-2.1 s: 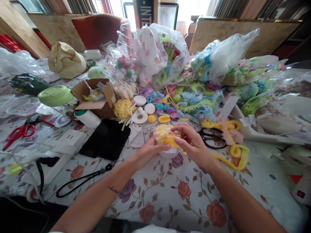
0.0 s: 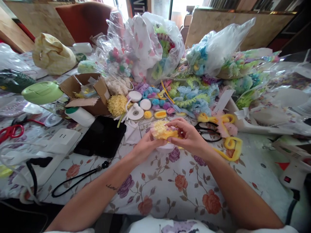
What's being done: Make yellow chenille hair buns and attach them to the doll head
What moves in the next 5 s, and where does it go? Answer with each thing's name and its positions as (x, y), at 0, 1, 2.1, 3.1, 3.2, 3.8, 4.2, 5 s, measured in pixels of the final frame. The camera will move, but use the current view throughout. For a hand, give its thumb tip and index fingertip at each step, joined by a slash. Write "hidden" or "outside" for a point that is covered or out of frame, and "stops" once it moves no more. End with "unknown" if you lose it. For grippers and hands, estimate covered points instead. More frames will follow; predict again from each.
doll head with yellow hair: (163, 133) (162, 133) (160, 131) (161, 133) (161, 133) (161, 134) (162, 133) (154, 123)
long yellow chenille strand: (233, 151) (233, 151) (233, 151) (233, 151) (233, 151) (233, 151) (233, 151) (214, 152)
left hand: (169, 139)/(170, 129) (169, 139)/(171, 127) (167, 139)/(170, 125) (168, 144)/(170, 128) (169, 146)/(170, 129) (164, 135)/(170, 128) (167, 141)/(170, 127) (165, 137)/(162, 120)
right hand: (168, 137)/(165, 127) (169, 137)/(164, 126) (168, 140)/(178, 139) (169, 132)/(174, 135) (168, 132)/(176, 134) (169, 130)/(175, 136) (170, 131)/(176, 136) (165, 143)/(167, 147)

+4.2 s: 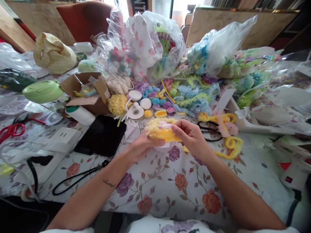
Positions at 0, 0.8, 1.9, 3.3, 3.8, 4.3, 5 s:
doll head with yellow hair: (162, 131) (154, 122) hidden (171, 137) (171, 136) (141, 111) (124, 107)
long yellow chenille strand: (232, 150) (215, 151) (206, 156) (214, 154) (212, 154) (183, 148) (176, 143)
left hand: (167, 140)/(170, 126) (165, 135)/(162, 119) unknown
right hand: (170, 130)/(176, 135) (165, 142)/(167, 146) (158, 157)/(157, 159) (175, 151)/(184, 124) (177, 147)/(182, 125) (196, 125)/(194, 119) (191, 133)/(190, 133)

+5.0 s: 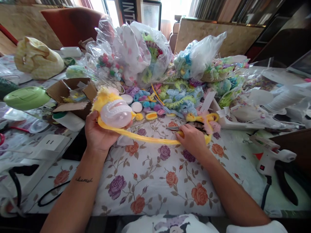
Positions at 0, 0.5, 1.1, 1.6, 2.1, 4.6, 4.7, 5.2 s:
doll head with yellow hair: (114, 111) (115, 115) (116, 120) (119, 119) (126, 118) (166, 128) (166, 127) (162, 127)
long yellow chenille strand: (160, 141) (158, 144) (156, 148) (160, 147) (165, 147) (176, 145) (175, 144) (173, 144)
yellow chenille bun: (180, 134) (186, 134) hidden hidden hidden (195, 143) (193, 145) (187, 150)
yellow chenille bun: (139, 116) (139, 116) (138, 116) (165, 114) (177, 117) stops
right hand: (179, 132)/(179, 133) (180, 132)/(175, 129) (144, 122)/(144, 117) (165, 117)/(161, 113) (187, 131)/(185, 127) (192, 131)/(192, 134) (191, 134)/(191, 136) (179, 142)/(182, 144)

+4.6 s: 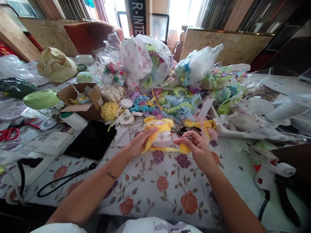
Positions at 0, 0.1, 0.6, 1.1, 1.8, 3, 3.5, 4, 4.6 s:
doll head with yellow hair: (160, 132) (160, 131) (156, 132) (157, 132) (154, 130) (152, 128) (157, 128) (156, 128) (154, 126)
long yellow chenille strand: (168, 150) (167, 149) (165, 148) (165, 149) (163, 149) (193, 147) (190, 147) stops
yellow chenille bun: (185, 148) (183, 150) (179, 156) (179, 154) (180, 149) (146, 150) (150, 142) (142, 133) (139, 132)
left hand: (158, 128)/(164, 129) (157, 129)/(163, 128) (160, 142)/(161, 134) (158, 139)/(161, 130) (155, 138)/(157, 133) (154, 136)/(156, 132) (157, 137)/(160, 128) (153, 132)/(161, 129) (154, 133)/(160, 130)
right hand: (183, 137)/(184, 140) (182, 139)/(183, 142) (171, 147)/(174, 149) (174, 143)/(176, 147) (172, 146)/(172, 144) (153, 142)/(151, 143) (154, 132)/(154, 133) (154, 134)/(151, 134) (156, 133)/(153, 135)

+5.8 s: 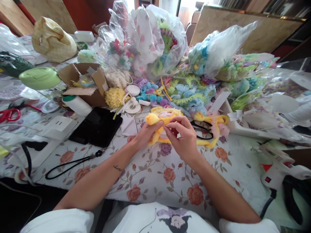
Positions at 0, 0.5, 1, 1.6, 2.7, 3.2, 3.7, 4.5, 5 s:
doll head with yellow hair: (166, 119) (166, 119) (166, 121) (165, 121) (166, 122) (166, 123) (168, 122) (158, 116) (158, 116)
long yellow chenille strand: (203, 142) (203, 142) (203, 143) (202, 143) (202, 140) (203, 140) (204, 140) (173, 142) (174, 141)
yellow chenille bun: (152, 119) (153, 119) (154, 120) (153, 120) (156, 122) (155, 121) (156, 123) (189, 138) (183, 135)
left hand: (164, 121)/(169, 122) (166, 121)/(168, 123) (166, 125)/(170, 124) (167, 124)/(169, 116) (168, 125)/(167, 126) (166, 124)/(167, 125) (168, 129)/(168, 127) (160, 126)/(159, 122) (160, 126)/(159, 121)
right hand: (167, 127)/(165, 129) (169, 131)/(164, 133) (171, 134)/(165, 135) (169, 136)/(162, 136) (171, 135)/(169, 134) (172, 135)/(170, 134) (175, 130)/(170, 132) (199, 126)/(198, 130) (180, 122)/(180, 125)

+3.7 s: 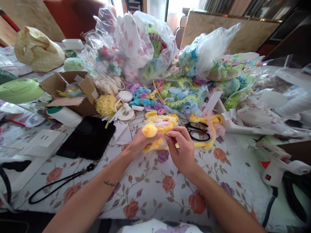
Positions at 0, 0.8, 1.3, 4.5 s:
doll head with yellow hair: (163, 127) (151, 122) stops
long yellow chenille strand: (200, 144) (169, 148) (170, 148) (178, 146)
yellow chenille bun: (150, 130) (185, 144) (179, 140) (174, 137)
left hand: (163, 135)/(163, 132) (154, 133)/(153, 128) (155, 133)/(153, 127) (153, 131)/(155, 119)
right hand: (169, 136)/(165, 138) (194, 129)/(194, 133) (175, 126)/(176, 129) (196, 130)/(194, 126)

